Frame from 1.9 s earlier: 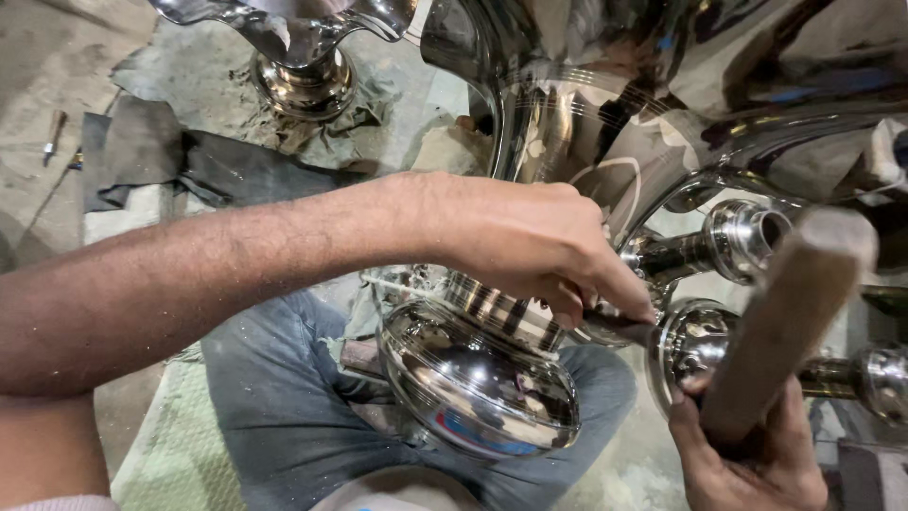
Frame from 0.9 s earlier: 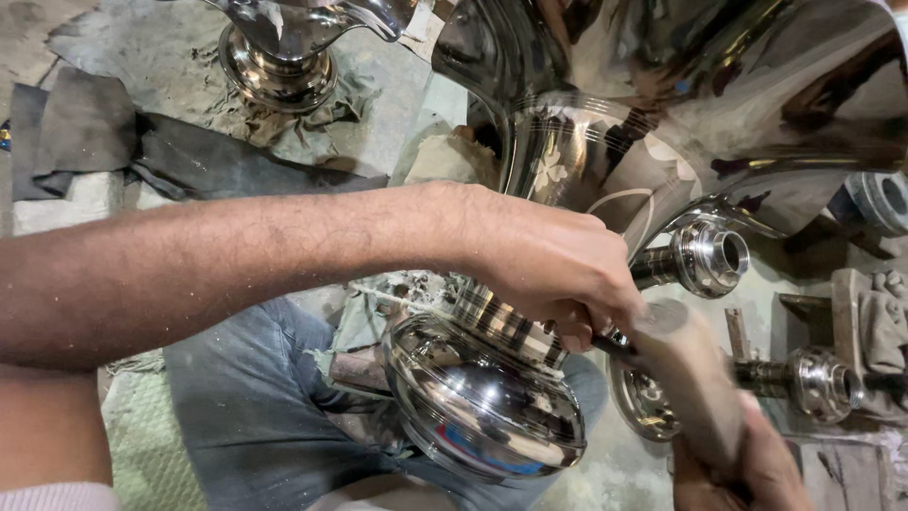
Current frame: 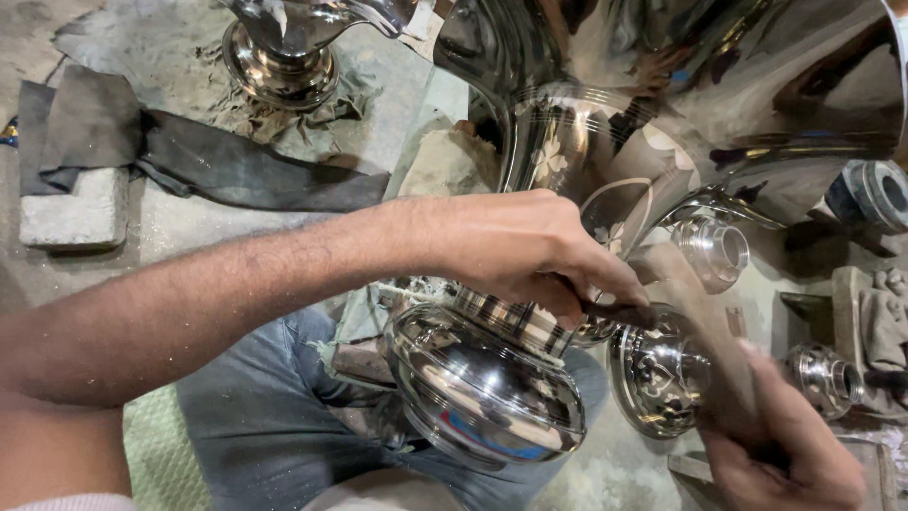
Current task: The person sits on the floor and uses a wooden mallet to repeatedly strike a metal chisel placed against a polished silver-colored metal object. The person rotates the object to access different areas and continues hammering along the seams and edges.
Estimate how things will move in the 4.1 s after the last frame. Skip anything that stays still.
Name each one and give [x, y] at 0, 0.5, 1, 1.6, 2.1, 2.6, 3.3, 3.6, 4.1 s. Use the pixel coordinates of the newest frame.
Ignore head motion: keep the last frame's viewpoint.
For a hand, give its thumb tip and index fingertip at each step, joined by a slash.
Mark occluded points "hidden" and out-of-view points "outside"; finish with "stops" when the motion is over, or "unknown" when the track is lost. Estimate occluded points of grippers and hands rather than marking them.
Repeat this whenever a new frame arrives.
wooden mallet stick: [707, 348] [814, 336] [800, 328] outside outside outside outside [771, 323] [821, 243]
metal chisel: [617, 312] [602, 297] [593, 295] [597, 329] [602, 302] [596, 311] [591, 293] [581, 287] [572, 267]
left hand: [571, 325]/[636, 303] [567, 316]/[630, 283] [555, 312]/[623, 285] [564, 326]/[631, 324] [562, 314]/[625, 298] [561, 314]/[623, 301] [553, 311]/[614, 278] [549, 309]/[609, 271] [540, 293]/[580, 264]
right hand: [704, 416]/[747, 349] [726, 398]/[757, 370] [737, 421]/[800, 370] [756, 451]/[784, 456] [780, 433]/[820, 432] [790, 432]/[825, 425] [801, 408]/[827, 397] [814, 404]/[832, 392] [800, 391]/[813, 345]

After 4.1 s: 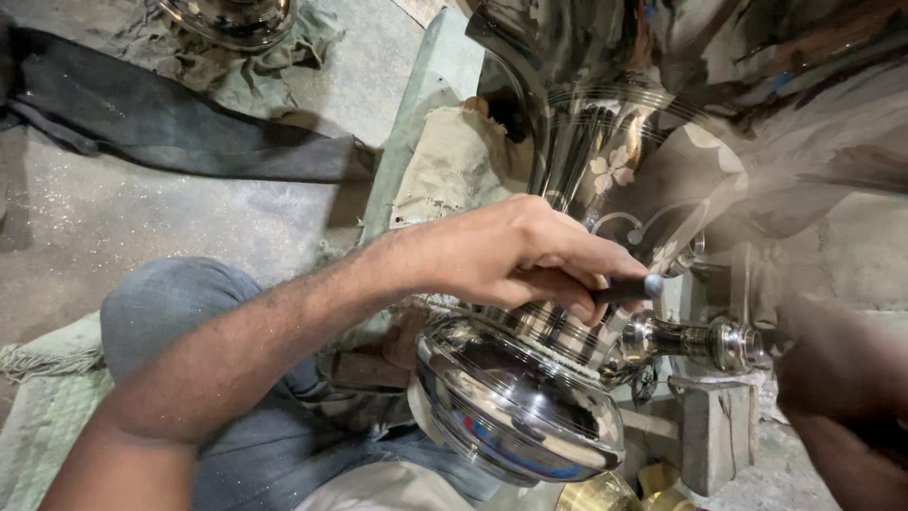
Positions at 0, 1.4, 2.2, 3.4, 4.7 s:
wooden mallet stick: [802, 255] [655, 222] [634, 260] [690, 260] [705, 316]
metal chisel: [627, 290] [545, 270] hidden [586, 295] hidden
left hand: [587, 312]/[638, 288] [579, 298]/[572, 271] [569, 312]/[557, 290] [598, 328]/[602, 304] [549, 331]/[559, 307]
right hand: [771, 383]/[784, 344] [796, 332]/[781, 207] [750, 307]/[717, 206] [782, 365]/[791, 248] [794, 372]/[800, 286]

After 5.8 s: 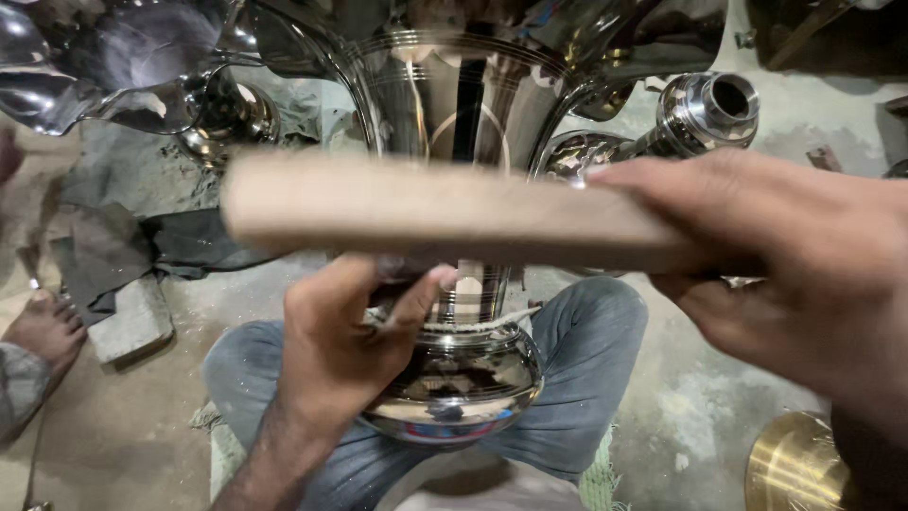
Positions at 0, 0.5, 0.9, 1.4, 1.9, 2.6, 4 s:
wooden mallet stick: [482, 213] [592, 196] [548, 206] [491, 220] [507, 233] [570, 191] [579, 240]
metal chisel: [397, 273] [455, 260] [483, 256] hidden hidden [491, 258] hidden
left hand: [438, 279]/[434, 254] [484, 280]/[479, 241] [501, 280]/[480, 246] [491, 278]/[455, 267] [496, 287]/[464, 271] [505, 286]/[476, 277] [529, 284]/[509, 271]
right hand: [666, 268]/[612, 172] [712, 297]/[706, 178] unknown

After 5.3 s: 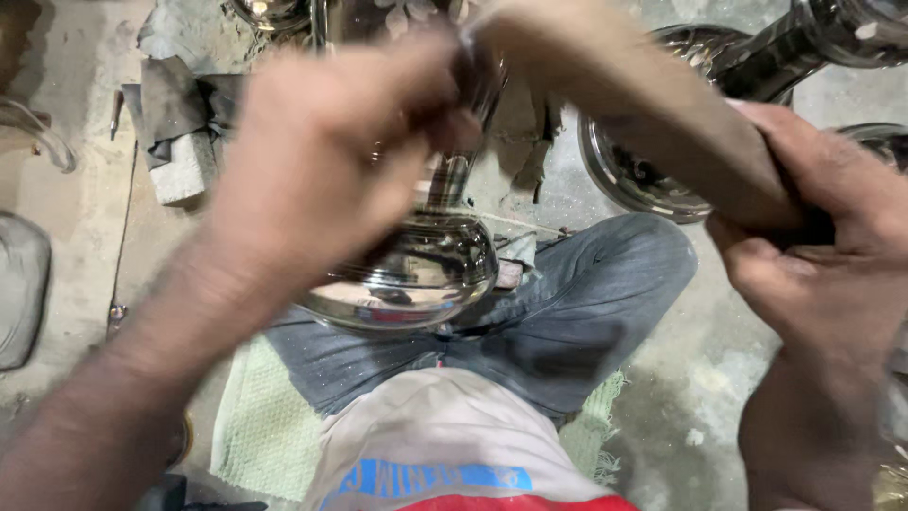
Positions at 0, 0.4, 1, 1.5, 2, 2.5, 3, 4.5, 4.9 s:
wooden mallet stick: [645, 106] [715, 264] [630, 270] [589, 261] [629, 288] [664, 275] [621, 249] hidden hidden
metal chisel: [468, 64] [557, 95] [549, 200] [550, 208] [540, 201] [539, 187] [542, 180] hidden hidden
large flared silver vase: [418, 241] [418, 241] [418, 241] [418, 241] [418, 241] [418, 241] [418, 241] [493, 8] outside
left hand: [461, 94]/[464, 81] [506, 124]/[574, 85] [511, 190]/[561, 200] [514, 167]/[569, 197] [501, 193]/[589, 188] [500, 188]/[575, 172] [495, 177]/[545, 156] outside outside
right hand: [721, 213]/[737, 131] [607, 283]/[627, 268] [529, 307]/[533, 318] [522, 286]/[542, 282] [532, 277]/[549, 283] [552, 277]/[573, 284] [564, 281]/[583, 288] [729, 223]/[711, 190] outside

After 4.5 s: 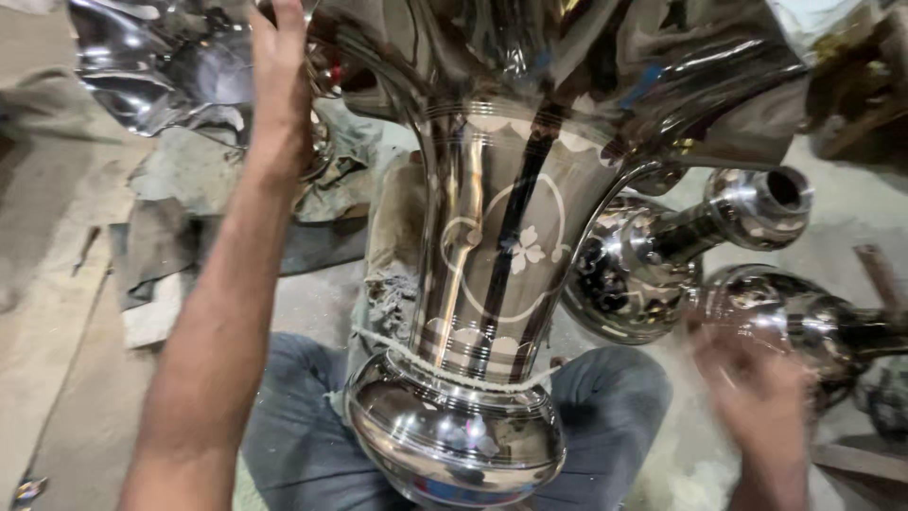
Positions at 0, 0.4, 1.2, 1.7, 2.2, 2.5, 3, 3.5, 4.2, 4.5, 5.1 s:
wooden mallet stick: hidden hidden hidden hidden outside [583, 499] [710, 417] [660, 397] [672, 376] [720, 396] [680, 349]
metal chisel: hidden hidden hidden hidden [465, 93] [597, 289] [599, 355] [595, 364] [593, 356] [592, 353] [585, 339]
large flared silver vase: [514, 206] [511, 202] [491, 211] [497, 202] [489, 183] stops
left hand: outside [275, 23]/[341, 44] outside outside [411, 190]/[465, 128] [540, 301]/[617, 274] [556, 368]/[646, 342] [555, 364]/[641, 361] [551, 359]/[622, 347] [551, 346]/[615, 335] [552, 360]/[616, 324]
right hand: [708, 369]/[690, 344] [869, 51]/[797, 63] [657, 108]/[632, 93] [631, 213]/[624, 208] [544, 499]/[544, 482] [613, 492]/[614, 468] [639, 483]/[650, 444] [607, 433]/[622, 436] [623, 417]/[638, 416] [626, 416]/[639, 410] [652, 395]/[680, 407]

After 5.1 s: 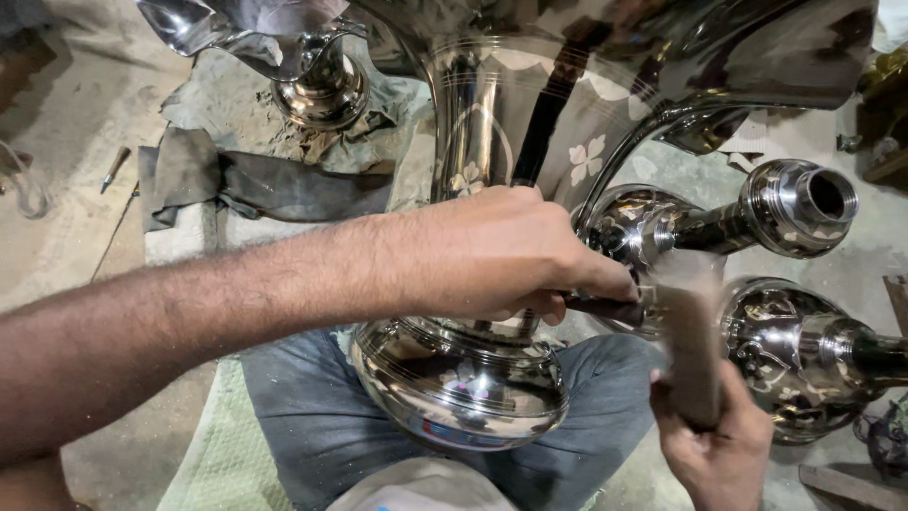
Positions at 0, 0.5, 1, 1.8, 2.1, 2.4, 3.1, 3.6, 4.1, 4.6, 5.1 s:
wooden mallet stick: [691, 341] [693, 326] [796, 325] [793, 316] [850, 430] [724, 378] [876, 440] [830, 417] [894, 430] [810, 382] outside
metal chisel: [602, 307] [597, 301] [587, 296] [582, 326] [580, 339] [584, 335] [580, 312] [581, 322] [571, 293] [580, 300] [552, 284]
left hand: [565, 324]/[636, 296] [546, 305]/[621, 285] [548, 319]/[614, 273] [537, 318]/[599, 316] [548, 326]/[613, 341] [545, 324]/[605, 329] [548, 312]/[614, 301] [542, 318]/[617, 315] [540, 309]/[602, 281] [545, 311]/[602, 290] [517, 307]/[573, 268]
right hand: [655, 383]/[682, 397] [658, 377]/[683, 356] [665, 370]/[687, 354] [670, 392]/[720, 359] [681, 416]/[720, 400] [676, 431]/[732, 402] [763, 416]/[827, 405] [686, 418]/[725, 385] [766, 403]/[859, 368] [758, 411]/[811, 381] [793, 406]/[817, 366]

